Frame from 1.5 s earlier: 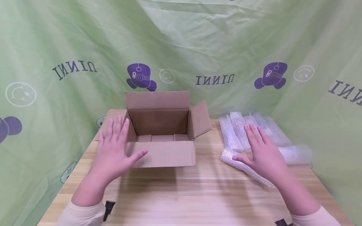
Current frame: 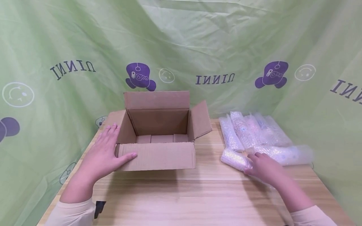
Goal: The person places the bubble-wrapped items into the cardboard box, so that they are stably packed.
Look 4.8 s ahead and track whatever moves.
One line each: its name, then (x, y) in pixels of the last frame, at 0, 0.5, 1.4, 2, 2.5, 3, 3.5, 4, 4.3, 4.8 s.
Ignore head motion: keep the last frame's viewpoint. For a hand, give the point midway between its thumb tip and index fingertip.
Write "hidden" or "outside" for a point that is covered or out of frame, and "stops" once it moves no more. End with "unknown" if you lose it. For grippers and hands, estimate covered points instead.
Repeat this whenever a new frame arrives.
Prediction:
bubble-wrapped roll: (247, 167) (247, 163) (247, 126) (236, 104) (212, 91) (184, 85) (166, 97) (159, 110) (160, 114) (161, 119)
right hand: (248, 166) (248, 164) (249, 126) (236, 104) (213, 92) (187, 86) (168, 98) (162, 112) (163, 116) (164, 121)

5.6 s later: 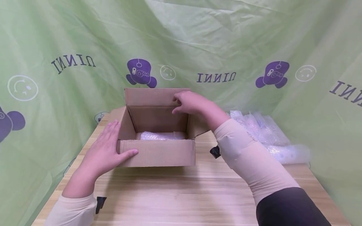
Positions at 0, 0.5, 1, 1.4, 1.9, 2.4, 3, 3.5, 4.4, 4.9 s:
wide bubble-wrapped roll: (283, 154) (283, 154) (283, 154) (283, 154) (283, 154) (283, 154) (284, 157) (283, 157) (278, 149) (262, 125)
right hand: (173, 107) (194, 98) (226, 104) (246, 113) (265, 126) (272, 141) (277, 153) (279, 154) (270, 142) (252, 115)

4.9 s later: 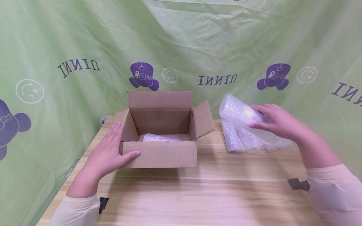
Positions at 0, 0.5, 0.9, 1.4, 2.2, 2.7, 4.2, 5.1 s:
wide bubble-wrapped roll: (255, 122) (231, 104) (212, 96) (192, 93) (168, 102) (164, 114) (161, 131) (163, 140)
right hand: (253, 117) (228, 102) (211, 93) (191, 91) (166, 99) (161, 112) (159, 131) (174, 117)

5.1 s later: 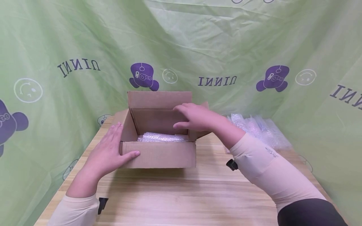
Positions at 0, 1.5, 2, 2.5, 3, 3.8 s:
slim bubble-wrapped packet: (229, 133) (229, 133) (230, 134) (229, 133) (229, 133) (230, 123)
right hand: (174, 118) (233, 123) (232, 132) (231, 139) (231, 141) (233, 124)

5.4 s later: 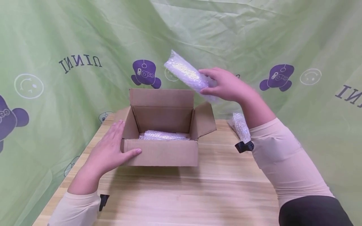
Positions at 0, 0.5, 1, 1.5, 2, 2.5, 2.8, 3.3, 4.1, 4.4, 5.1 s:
slim bubble-wrapped packet: (192, 77) (169, 92) (166, 108) (166, 114) (167, 130) stops
right hand: (199, 82) (176, 93) (172, 108) (172, 113) (171, 113) (179, 104) (193, 93) (227, 89) (243, 125) (245, 133) (247, 136)

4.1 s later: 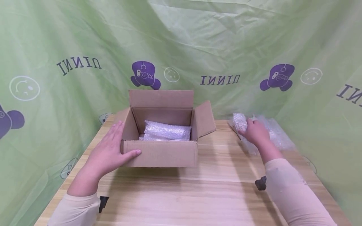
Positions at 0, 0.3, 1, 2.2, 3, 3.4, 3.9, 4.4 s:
bubble-wrapped packet with colorful contents: (244, 132) (245, 132) (245, 133) (245, 134) (243, 132) (242, 123) (239, 112) (231, 99)
right hand: (243, 125) (245, 133) (248, 136) (250, 134) (247, 134) (245, 124) (243, 112) (235, 99)

